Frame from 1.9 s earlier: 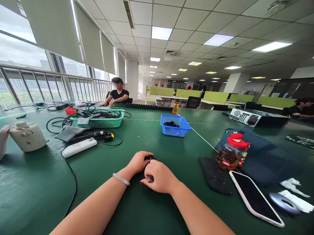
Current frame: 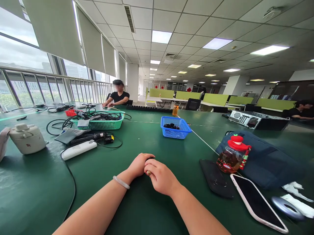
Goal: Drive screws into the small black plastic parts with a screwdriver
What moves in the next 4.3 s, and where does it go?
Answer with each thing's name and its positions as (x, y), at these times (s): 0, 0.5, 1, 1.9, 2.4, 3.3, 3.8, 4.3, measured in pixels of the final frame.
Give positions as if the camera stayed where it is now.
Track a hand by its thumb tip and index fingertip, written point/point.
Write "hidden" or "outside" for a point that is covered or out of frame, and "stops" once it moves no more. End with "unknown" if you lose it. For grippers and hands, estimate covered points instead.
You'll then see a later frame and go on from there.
small screwdriver: (156, 166) (144, 177) (157, 164) (159, 157) (161, 154) (157, 159) (164, 155) (157, 157)
right hand: (150, 172)/(145, 176) (147, 181)/(142, 184) (156, 163)/(151, 164) (159, 156)/(158, 152) (159, 152)/(161, 147) (157, 158)/(151, 153) (165, 151)/(165, 148) (156, 157)/(152, 152)

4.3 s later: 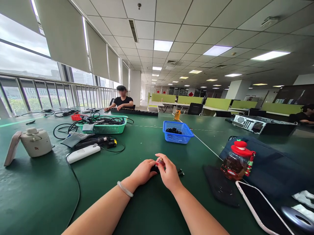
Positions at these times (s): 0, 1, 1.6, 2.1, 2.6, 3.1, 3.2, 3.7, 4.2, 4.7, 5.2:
small screwdriver: (160, 162) (165, 160) (170, 158) (180, 158) (179, 159) (170, 158) (172, 159) (172, 162) (171, 164) (169, 163) (169, 165)
black plastic housing: (155, 170) (155, 168) (156, 164) (154, 168) (154, 166) (156, 169) (156, 169) (141, 167) (121, 157) (112, 156) (103, 156)
small black insert with metal contacts: (181, 173) (181, 173) (181, 173) (181, 173) (167, 167) (163, 167) (162, 167) (159, 167) hidden hidden hidden
left hand: (157, 173)/(159, 168) (157, 172)/(160, 165) (154, 167)/(160, 158) (148, 161)/(148, 163) (156, 165)/(156, 159) (159, 175)/(160, 163) (159, 175)/(161, 165) (158, 168)/(160, 161) (123, 159)/(125, 156) (107, 149)/(108, 144) (102, 147)/(103, 146)
right hand: (158, 161)/(155, 156) (162, 159)/(162, 160) (172, 155)/(171, 156) (180, 152)/(178, 154) (181, 151)/(180, 152) (172, 154)/(171, 153) (176, 153)/(175, 153) (175, 153)/(174, 155) (174, 154)/(174, 155) (171, 154)/(170, 157) (171, 156)/(170, 157)

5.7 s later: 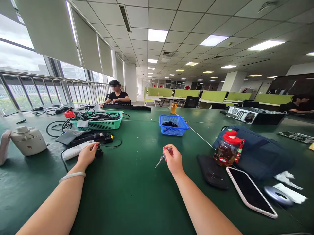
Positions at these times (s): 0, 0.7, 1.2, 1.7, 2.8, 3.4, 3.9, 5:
black plastic housing: (99, 153) (100, 154) (101, 153) (101, 153) (100, 153) (101, 151) (100, 149) (146, 161)
left hand: (97, 145)/(99, 144) (98, 147)/(99, 148) (99, 148)/(101, 147) (100, 149)/(101, 147) (94, 149)/(93, 142) (100, 152)/(100, 143) (100, 149)/(99, 141) (149, 164)/(152, 158)
right hand: (165, 149)/(164, 150) (164, 149)/(164, 151) (164, 149)/(163, 151) (163, 149)/(163, 151) (163, 149)/(163, 151) (162, 149)/(162, 152) (163, 148)/(163, 150) (162, 151)/(163, 165)

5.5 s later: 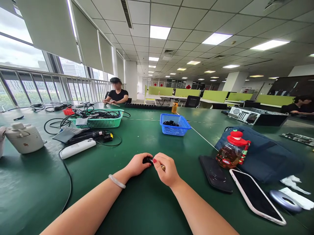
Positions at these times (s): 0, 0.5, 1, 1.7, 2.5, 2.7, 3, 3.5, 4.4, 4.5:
small screwdriver: (158, 164) (154, 170) (155, 169) (157, 164) (156, 163) (151, 168) (147, 170) (158, 155) (157, 154) (155, 156)
right hand: (155, 159)/(158, 170) (147, 167)/(153, 177) (150, 165)/(153, 175) (152, 158)/(154, 169) (152, 162)/(152, 165) (146, 174)/(147, 171) (148, 177)/(143, 175) (155, 155)/(154, 155) (156, 155)/(153, 154) (154, 157)/(152, 156)

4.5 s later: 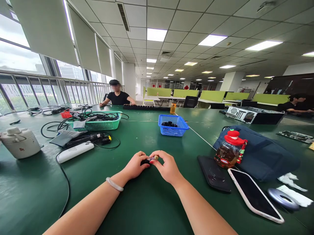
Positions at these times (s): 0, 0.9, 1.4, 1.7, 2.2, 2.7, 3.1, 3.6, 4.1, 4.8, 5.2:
small screwdriver: (154, 158) (159, 153) (158, 153) (157, 154) (153, 157) (150, 161) (153, 157) (143, 171) (155, 165) (147, 176) (147, 174)
right hand: (152, 158)/(151, 158) (163, 150)/(160, 148) (162, 151)/(159, 150) (160, 153)/(155, 153) (153, 158)/(151, 157) (149, 161)/(147, 160) (155, 157)/(150, 157) (144, 172)/(141, 173) (149, 162)/(154, 173) (135, 180)/(145, 185) (136, 177)/(145, 182)

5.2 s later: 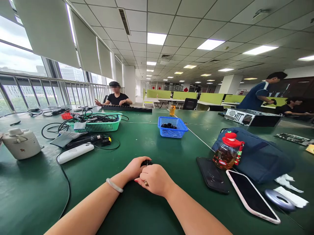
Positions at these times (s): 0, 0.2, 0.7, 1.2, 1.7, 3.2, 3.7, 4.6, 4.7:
small screwdriver: (147, 176) (147, 176) (154, 172) (166, 157) (165, 151) (155, 157) (156, 157) (165, 150) (163, 153)
left hand: (146, 167)/(152, 162) (145, 167)/(151, 162) (147, 168)/(152, 158) (147, 168)/(151, 154) (147, 170)/(152, 154) (148, 171)/(155, 159) (149, 171)/(155, 159) (140, 158)/(145, 155) (139, 159)/(142, 158)
right hand: (136, 179)/(144, 184) (137, 178)/(146, 184) (146, 167)/(152, 177) (169, 146)/(170, 155) (167, 148)/(170, 147) (156, 157)/(153, 154) (158, 156)/(155, 154) (165, 150)/(164, 150) (164, 152)/(162, 152)

